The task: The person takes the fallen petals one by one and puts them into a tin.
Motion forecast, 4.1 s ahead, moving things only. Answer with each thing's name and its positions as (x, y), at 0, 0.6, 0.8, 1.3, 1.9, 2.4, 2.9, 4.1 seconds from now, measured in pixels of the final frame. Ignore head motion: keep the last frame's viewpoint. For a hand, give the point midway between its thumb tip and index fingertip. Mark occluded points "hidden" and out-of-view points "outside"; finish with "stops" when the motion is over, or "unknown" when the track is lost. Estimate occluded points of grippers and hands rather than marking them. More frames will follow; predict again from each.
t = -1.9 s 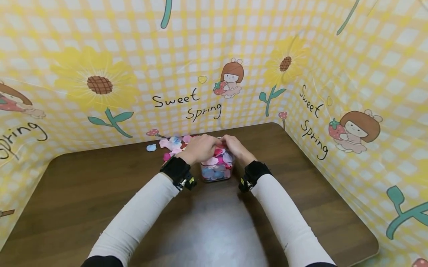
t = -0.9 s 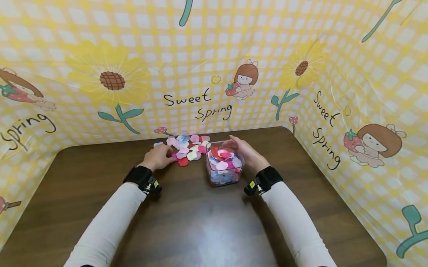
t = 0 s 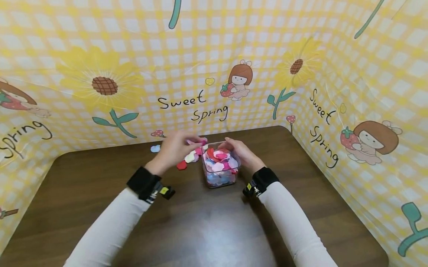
magenta petal: (194, 142) (225, 152) hidden hidden hidden hidden hidden hidden
pale pink petal: hidden hidden hidden (180, 153) (220, 144) (226, 152) hidden hidden
pink and white petal: hidden hidden hidden hidden hidden hidden (180, 153) (215, 146)
left hand: (195, 144) (208, 143) (185, 145) (171, 159) (209, 149) (216, 150) (173, 153) (206, 146)

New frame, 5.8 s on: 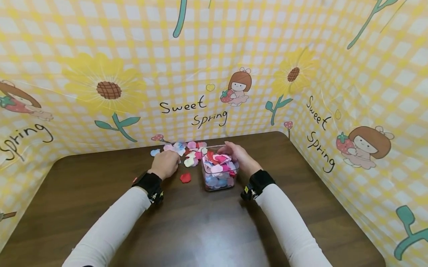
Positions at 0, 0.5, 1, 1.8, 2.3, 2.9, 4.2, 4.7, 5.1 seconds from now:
clear square tin: (219, 170) (219, 170) (219, 170) (219, 170) (219, 170) (219, 170) (227, 167) stops
red petal: (185, 177) (185, 177) (186, 177) (187, 177) (186, 169) (224, 153) hidden hidden hidden
pale yellow petal: (189, 162) (189, 162) (189, 162) (189, 162) (189, 162) hidden (188, 161) (200, 168) (201, 169)
left hand: (172, 163) (197, 147) (212, 153) (181, 177) (181, 167) (217, 153) (181, 165) (200, 152) (195, 167)
right hand: (215, 147) (216, 147) (216, 146) (217, 147) (217, 147) (218, 147) (225, 147) stops

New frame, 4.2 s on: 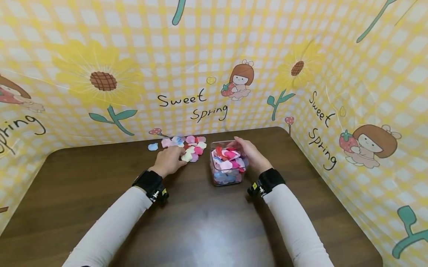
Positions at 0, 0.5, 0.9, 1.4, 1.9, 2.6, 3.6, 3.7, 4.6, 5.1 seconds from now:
pale yellow petal: (187, 157) (199, 165) (200, 165) (202, 155) (222, 165) stops
hot pink petal: hidden hidden hidden hidden hidden (199, 151) (199, 151) (199, 154) (186, 175) (186, 183)
left hand: (179, 161) (199, 148) (194, 163) (197, 154) (215, 166) (182, 151) (193, 151) (192, 154) (188, 158) (179, 179)

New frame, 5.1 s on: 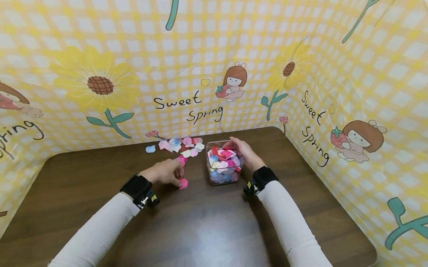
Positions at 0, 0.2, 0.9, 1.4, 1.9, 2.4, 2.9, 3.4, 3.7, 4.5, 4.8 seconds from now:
hot pink petal: (183, 183) (182, 178) (226, 155) (225, 164) (225, 164) (225, 164) (225, 164) (225, 164) (225, 164) (225, 164) hidden
lilac petal: hidden hidden hidden (176, 163) (174, 158) (183, 145) (218, 153) (218, 153) (218, 153) (218, 153) hidden
bright pink petal: (182, 160) (182, 160) (182, 160) (182, 160) (182, 160) (182, 160) (182, 159) (182, 159) (182, 159) (205, 141) (228, 154)
left hand: (176, 180) (177, 181) (215, 156) (176, 154) (170, 160) (182, 145) (205, 148) (175, 160) (177, 161) (207, 145) (222, 153)

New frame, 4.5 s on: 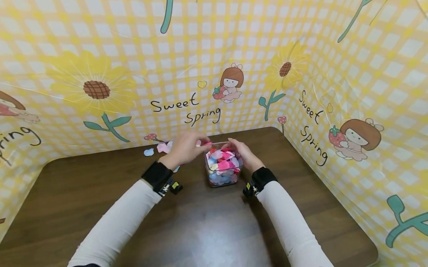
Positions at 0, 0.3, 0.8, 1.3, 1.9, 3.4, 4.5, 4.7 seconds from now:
bright pink petal: (203, 143) (226, 155) (223, 163) stops
light blue petal: (176, 169) (176, 169) (176, 169) (177, 169) (177, 168) (225, 155) stops
magenta petal: hidden hidden (182, 160) (182, 160) (182, 160) (182, 160) (190, 152) (212, 152)
left hand: (205, 147) (220, 155) (174, 156) (167, 167) (172, 169) (176, 161) (186, 149) (205, 148)

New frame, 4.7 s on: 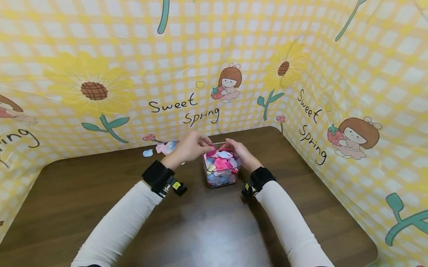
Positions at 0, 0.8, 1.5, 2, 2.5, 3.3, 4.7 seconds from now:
cream white petal: (183, 158) (181, 160) (190, 149) (232, 157) stops
light pink petal: hidden hidden hidden hidden hidden (173, 154) (174, 164)
left hand: (204, 148) (173, 162) (181, 152) (221, 156) (182, 145) (164, 151) (175, 150)

